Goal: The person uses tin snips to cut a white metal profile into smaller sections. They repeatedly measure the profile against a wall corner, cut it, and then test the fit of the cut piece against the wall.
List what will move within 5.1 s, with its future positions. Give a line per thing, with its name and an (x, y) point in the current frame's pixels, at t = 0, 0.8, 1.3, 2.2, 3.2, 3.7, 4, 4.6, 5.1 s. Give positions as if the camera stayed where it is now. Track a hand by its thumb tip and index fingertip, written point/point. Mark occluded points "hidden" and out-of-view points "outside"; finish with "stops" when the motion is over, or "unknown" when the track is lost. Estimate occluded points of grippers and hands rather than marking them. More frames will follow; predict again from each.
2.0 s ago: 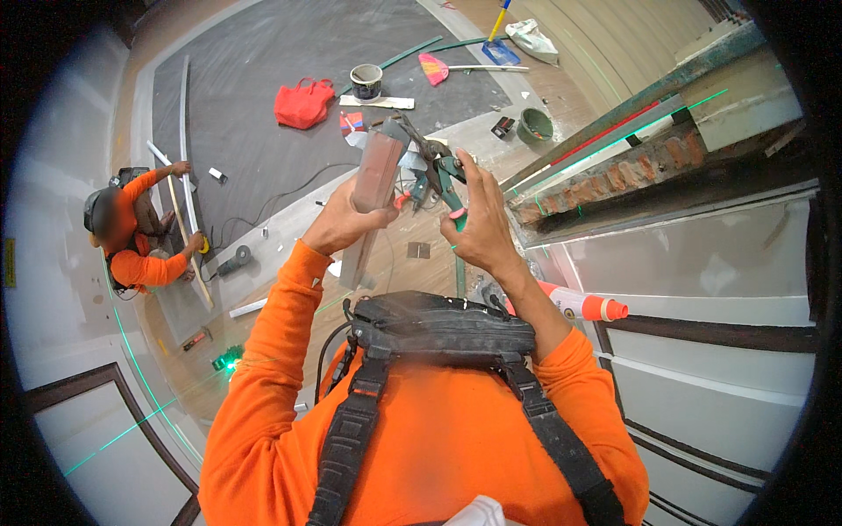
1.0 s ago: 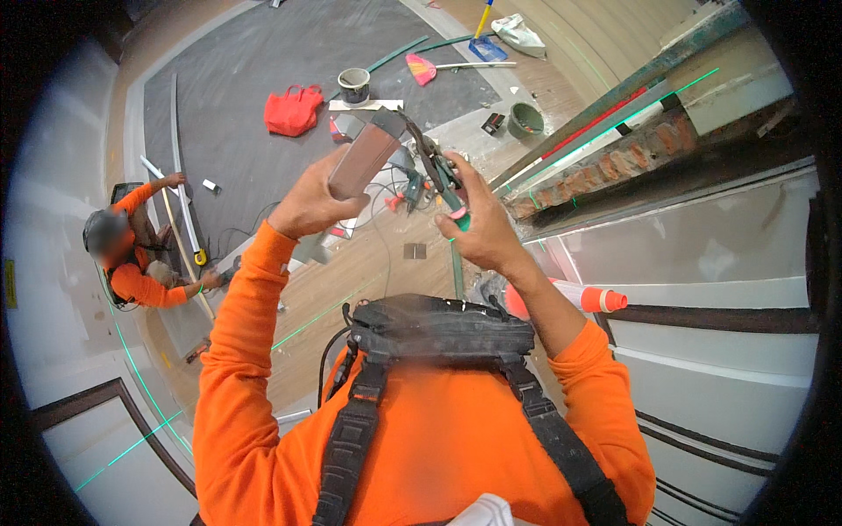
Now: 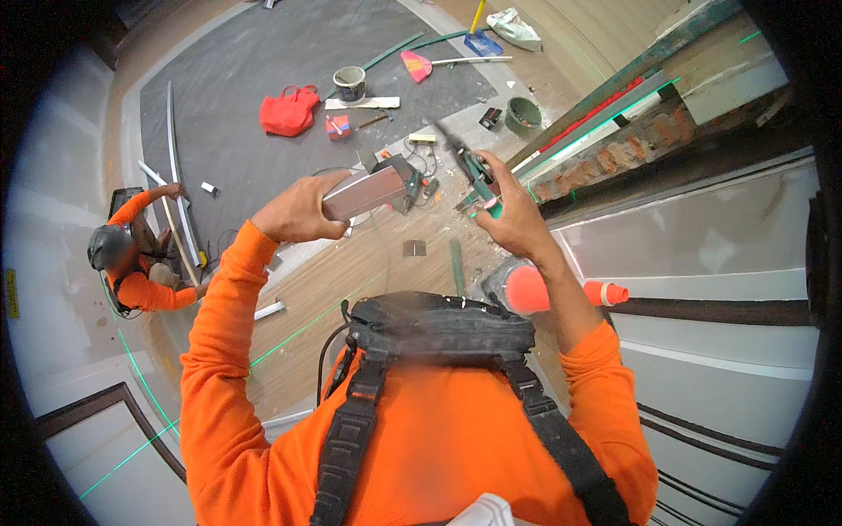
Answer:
white metal profile: (349, 199) (341, 197) (343, 199) (305, 199) (339, 212) (340, 216) (338, 215) (335, 202) (300, 190)
green-handled tin snips: (472, 168) (444, 186) (445, 193) (409, 201) (450, 230) (445, 233) (442, 234) (445, 218) (452, 214)
left hand: (344, 227)/(359, 188) (324, 226)/(339, 174) (324, 224)/(340, 177) (303, 221)/(310, 187) (339, 232)/(353, 205) (334, 238)/(352, 208) (335, 238)/(353, 209) (337, 221)/(351, 196) (331, 203)/(349, 182)
right hand: (477, 208)/(484, 153) (480, 231)/(468, 164) (478, 232)/(468, 179) (437, 236)/(433, 196) (478, 266)/(468, 216) (469, 263)/(462, 223) (461, 266)/(457, 216) (463, 255)/(464, 208) (484, 246)/(476, 195)

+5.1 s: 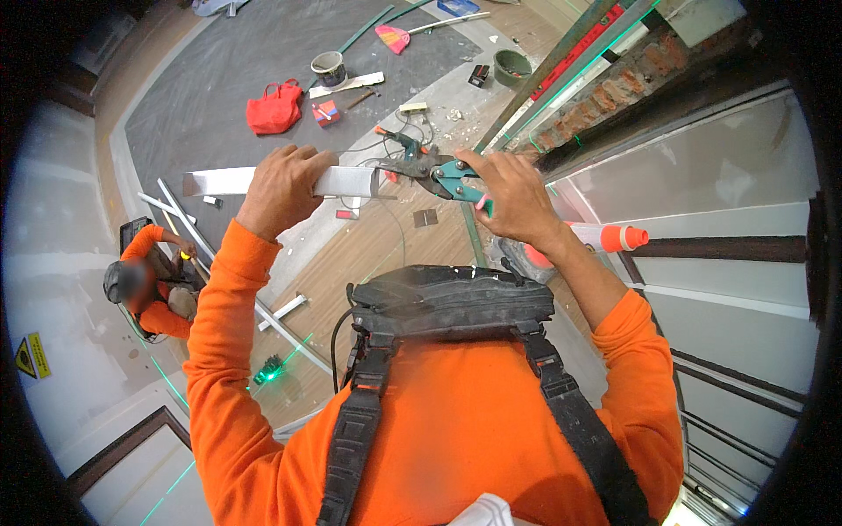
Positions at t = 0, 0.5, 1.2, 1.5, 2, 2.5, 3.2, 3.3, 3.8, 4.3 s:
white metal profile: (283, 181) (291, 153) (298, 164) (327, 161) (337, 156) (337, 163) (347, 159) (349, 157) (333, 161) (333, 166)
green-handled tin snips: (443, 175) (486, 159) (433, 170) (415, 172) (396, 175) (399, 179) (399, 176) (402, 173) (422, 183) (417, 179)
left hand: (317, 187)/(331, 163) (308, 143)/(290, 134) (240, 129)/(267, 123) (289, 129)/(311, 120) (298, 137)/(318, 124) (293, 135)/(318, 126) (350, 145)/(353, 133) (343, 145)/(349, 135) (315, 131)/(333, 138) (323, 134)/(338, 140)
right hand: (484, 203)/(464, 151) (479, 190)/(481, 161) (447, 225)/(434, 159) (437, 228)/(414, 158) (420, 236)/(392, 161) (420, 233)/(399, 174) (404, 221)/(393, 181) (405, 216)/(398, 179) (440, 230)/(419, 168) (447, 228)/(411, 164)

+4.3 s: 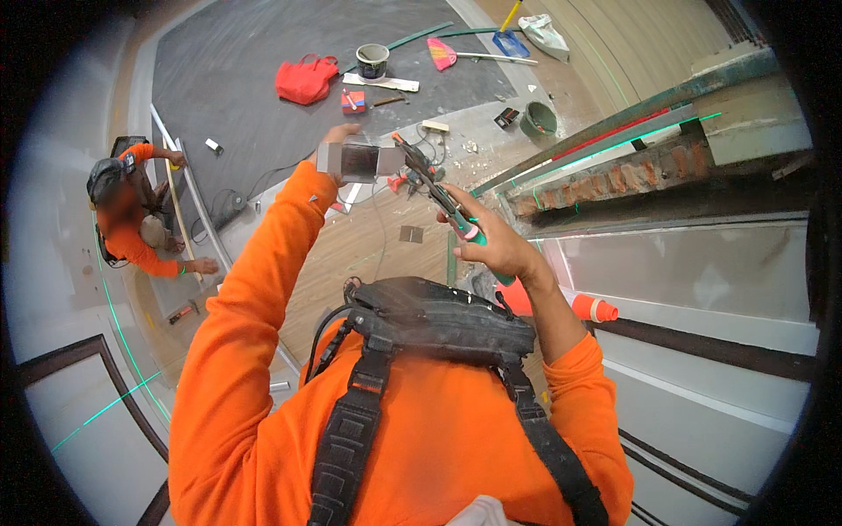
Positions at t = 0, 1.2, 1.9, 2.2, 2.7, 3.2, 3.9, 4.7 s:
green-handled tin snips: (445, 201) (438, 214) (428, 217) (428, 205) (423, 199) (451, 183) (433, 219) (427, 213)
right hand: (457, 256)/(443, 185) (452, 251)/(437, 200) (428, 259)/(427, 197) (427, 254)/(427, 190) (418, 241)/(423, 197) (437, 209)/(442, 189) (440, 266)/(431, 203) (429, 252)/(427, 204)

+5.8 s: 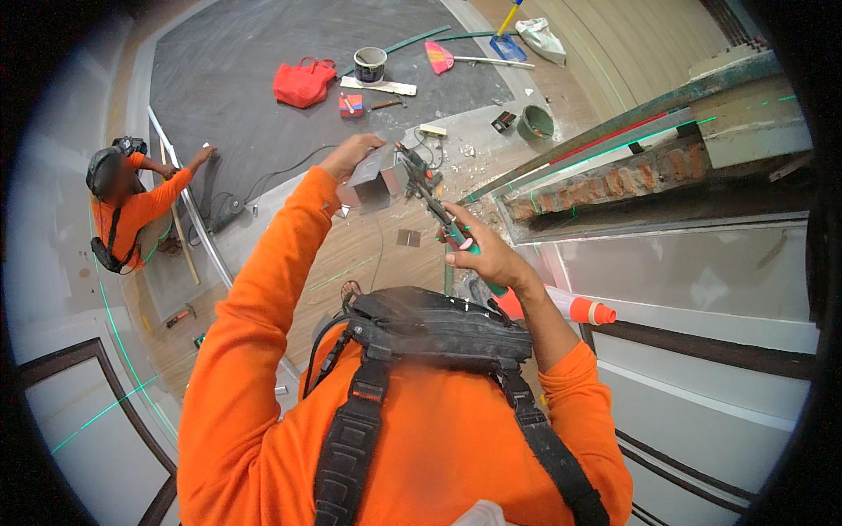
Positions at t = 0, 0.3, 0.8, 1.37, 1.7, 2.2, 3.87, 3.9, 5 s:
white metal profile: (376, 168) (367, 175) (366, 176) (367, 182) (367, 177) (361, 139) (324, 119) (323, 122) (298, 98)
green-handled tin snips: (441, 213) (440, 222) (443, 221) (436, 229) (424, 231) (433, 203) (443, 168) (443, 168) (475, 197)
left hand: (382, 141)/(389, 149) (394, 152)/(400, 163) (397, 152)/(401, 166) (399, 156)/(401, 170) (389, 157)/(396, 165) (372, 109)/(374, 117) (410, 161)/(345, 81) (408, 162)/(344, 81) (249, 88)/(282, 72)
right hand: (446, 261)/(442, 204) (451, 270)/(435, 206) (457, 271)/(435, 205) (453, 267)/(436, 224) (435, 264)/(428, 217) (446, 242)/(450, 193) (440, 214)/(471, 161) (440, 214)/(472, 160) (457, 221)/(463, 200)

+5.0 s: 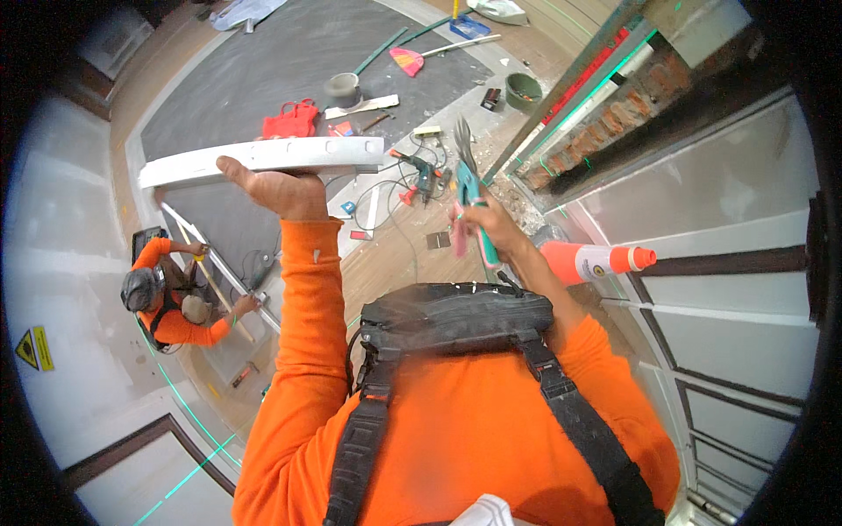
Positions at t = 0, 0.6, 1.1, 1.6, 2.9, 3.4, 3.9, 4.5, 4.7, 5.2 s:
white metal profile: (267, 156) (291, 163) (309, 159) (317, 176) (415, 169) (423, 170) (409, 158) (310, 134) (295, 123) (288, 126)
green-handled tin snips: (468, 184) (468, 213) (467, 234) (482, 174) (445, 169) (469, 189) (474, 169) (474, 195) (458, 186) (446, 179)
left hand: (221, 165)/(246, 139) (240, 168)/(274, 143) (258, 161)/(297, 142) (280, 154)/(316, 146) (412, 125)/(426, 141) (416, 120)/(439, 139) (406, 112)/(432, 132) (255, 120)/(290, 108) (233, 123)/(272, 100) (230, 128)/(267, 101)
right hand: (457, 213)/(459, 191) (497, 324)/(500, 303) (473, 262)/(476, 229) (490, 205)/(466, 182) (442, 219)/(456, 160) (462, 226)/(425, 211) (463, 210)/(444, 195) (464, 241)/(476, 200) (450, 238)/(453, 198) (438, 228)/(441, 187)

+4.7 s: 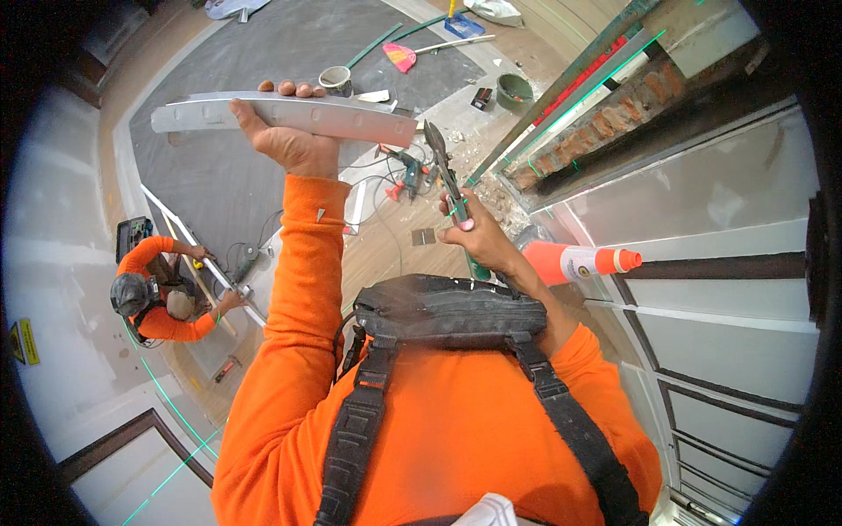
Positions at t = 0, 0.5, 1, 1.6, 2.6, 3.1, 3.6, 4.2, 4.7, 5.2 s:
white metal profile: (289, 114) (283, 117) (278, 121) (283, 111) (328, 124) (329, 122) (321, 131) (330, 138) (332, 142) (359, 140)
green-handled tin snips: (450, 184) (439, 176) (439, 175) (442, 180) (462, 162) (467, 162) (456, 178) (457, 186) (465, 192) (458, 169)
left hand: (227, 111)/(268, 89) (225, 117)/(263, 91) (219, 121)/(258, 92) (225, 117)/(260, 91) (290, 104)/(299, 98) (299, 96)/(305, 93) (292, 102)/(298, 100) (301, 104)/(307, 105) (300, 122)/(310, 118) (320, 131)/(334, 123)
right hand: (441, 235)/(445, 195) (429, 225)/(433, 185) (437, 224)/(439, 183) (432, 225)/(438, 203) (462, 200)/(486, 160) (466, 199)/(484, 180) (457, 212)/(470, 188) (444, 224)/(457, 210) (449, 233)/(471, 201) (438, 200)/(465, 178)

